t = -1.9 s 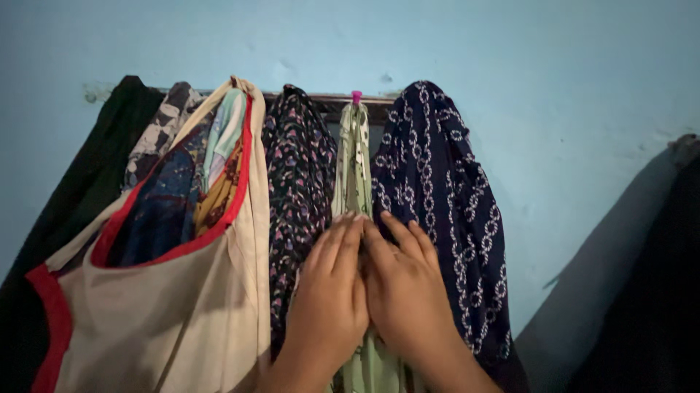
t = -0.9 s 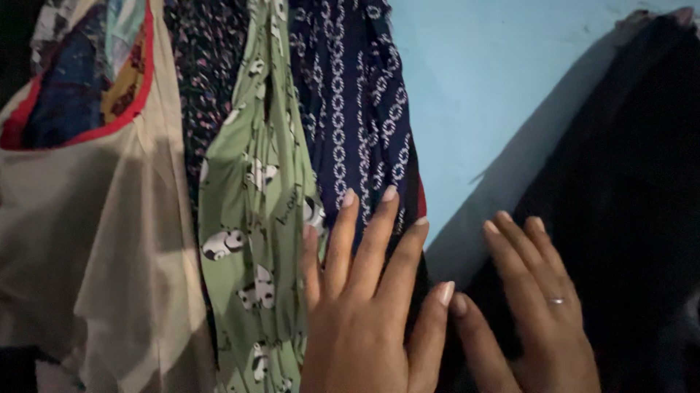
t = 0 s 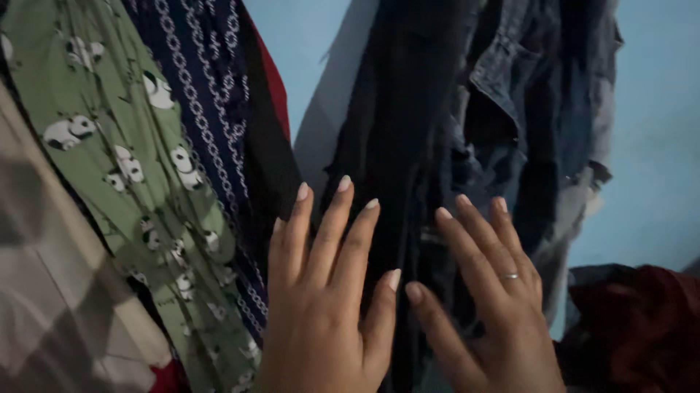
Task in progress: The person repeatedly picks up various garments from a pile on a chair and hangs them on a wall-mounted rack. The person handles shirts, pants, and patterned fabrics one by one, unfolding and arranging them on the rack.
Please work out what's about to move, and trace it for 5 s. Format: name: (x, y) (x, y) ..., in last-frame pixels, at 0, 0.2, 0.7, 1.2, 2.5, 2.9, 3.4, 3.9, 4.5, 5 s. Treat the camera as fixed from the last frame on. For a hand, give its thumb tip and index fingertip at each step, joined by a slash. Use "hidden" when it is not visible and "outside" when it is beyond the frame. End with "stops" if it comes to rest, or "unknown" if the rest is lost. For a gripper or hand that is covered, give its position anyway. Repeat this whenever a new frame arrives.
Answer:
bright pink pants: hidden hidden outside outside outside outside outside outside outside (649, 381)
left hand: (391, 272)/(368, 209) (431, 307)/(410, 238) outside/(649, 313) outside outside outside outside outside outside/(666, 361) (629, 318)/(586, 309)
right hand: (413, 291)/(444, 218) (461, 327)/(496, 250) outside outside outside outside outside outside outside outside

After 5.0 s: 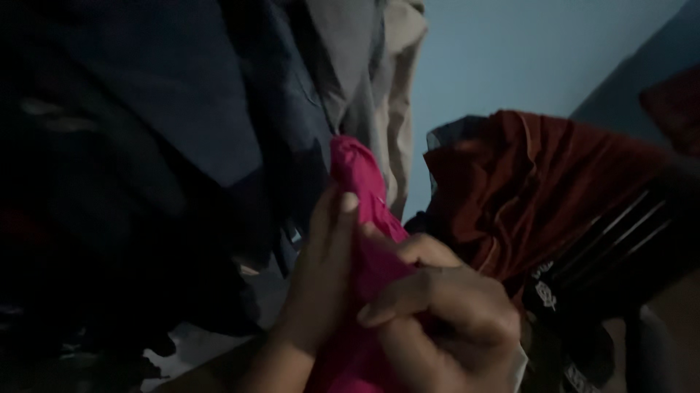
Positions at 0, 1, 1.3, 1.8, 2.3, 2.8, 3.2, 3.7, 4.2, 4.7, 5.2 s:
left hand: (342, 197)/(346, 189) outside unknown
right hand: (379, 306)/(376, 321) outside unknown

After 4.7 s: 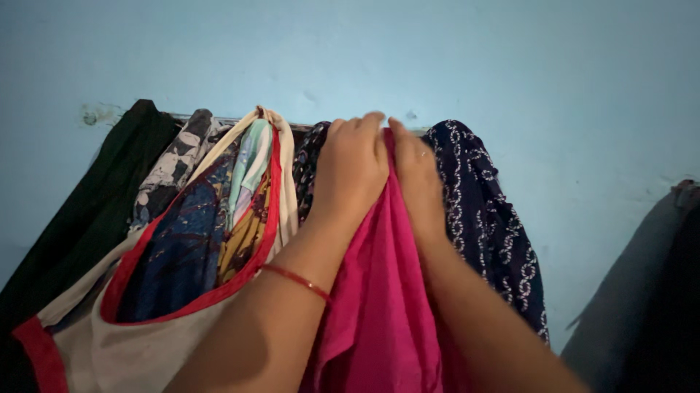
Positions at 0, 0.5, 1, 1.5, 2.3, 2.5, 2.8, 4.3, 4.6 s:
bright pink pants: (383, 284) (413, 321) outside stops
left hand: (382, 134)/(381, 124) (402, 178)/(392, 135) (416, 235)/(412, 185) (572, 298)/(535, 228) outside unknown
right hand: (388, 151)/(395, 119) (396, 209)/(397, 174) (452, 274)/(452, 224) (590, 322)/(584, 252) outside unknown

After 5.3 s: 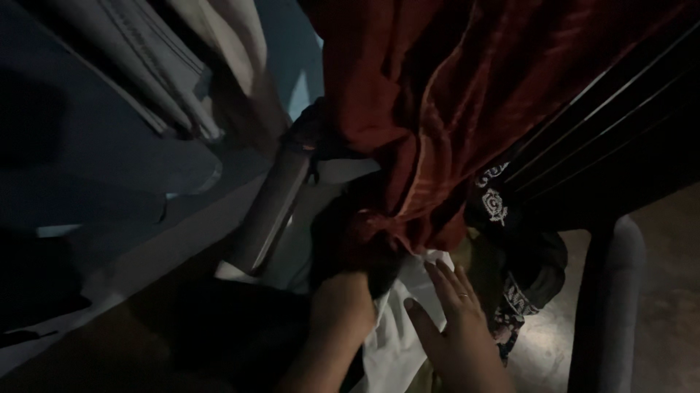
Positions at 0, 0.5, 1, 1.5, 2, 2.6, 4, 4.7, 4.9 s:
black garment with white embroidery: (290, 333) (301, 344) (448, 324) hidden hidden hidden hidden hidden hidden
left hand: (366, 299)/(364, 295) (389, 387)/(394, 378) (397, 325)/(366, 226) unknown
right hand: (409, 304)/(429, 263) (411, 293)/(444, 260) (419, 384)/(423, 282) unknown

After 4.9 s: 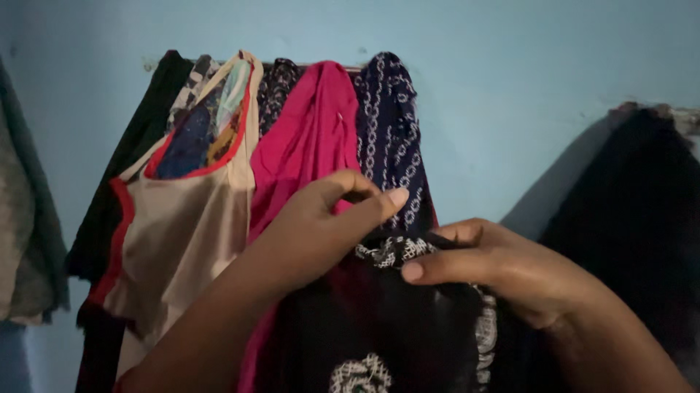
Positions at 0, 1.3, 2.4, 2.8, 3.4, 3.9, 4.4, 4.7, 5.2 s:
black garment with white embroidery: (383, 322) (290, 157) (281, 176) (274, 207) (274, 207) (274, 207) (274, 207) (274, 207) hidden
left hand: (397, 198)/(385, 214) (317, 54)/(320, 50) (333, 127)/(311, 66) (330, 166)/(320, 117) (352, 244)/(338, 186) (397, 342)/(394, 281) outside outside unknown
right hand: (419, 262)/(415, 269) (339, 52)/(341, 44) (328, 183)/(335, 162) (332, 174)/(340, 137) (344, 248)/(341, 206) (381, 377)/(389, 310) outside outside unknown

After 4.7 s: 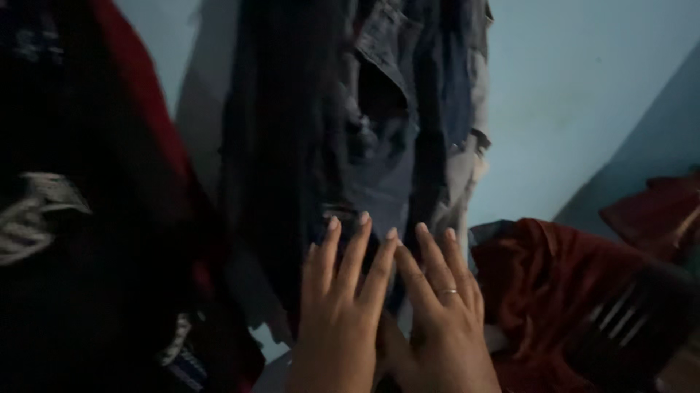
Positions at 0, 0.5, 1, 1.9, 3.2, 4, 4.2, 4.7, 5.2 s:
white garment: hidden outside outside outside (542, 371) (531, 287) (489, 262) (402, 224) (251, 30)
left hand: (384, 281)/(395, 230) (525, 311)/(552, 264) (564, 352)/(573, 309) outside/(538, 382) (540, 343)/(535, 333) (497, 259)/(483, 246) (487, 258)/(474, 248) (393, 180)/(387, 188) outside
right hand: (382, 315)/(397, 243) (543, 324)/(546, 275) (583, 346)/(573, 311) outside (596, 354)/(574, 353) (571, 242)/(545, 257) (535, 213)/(500, 229) (456, 166)/(437, 183) outside

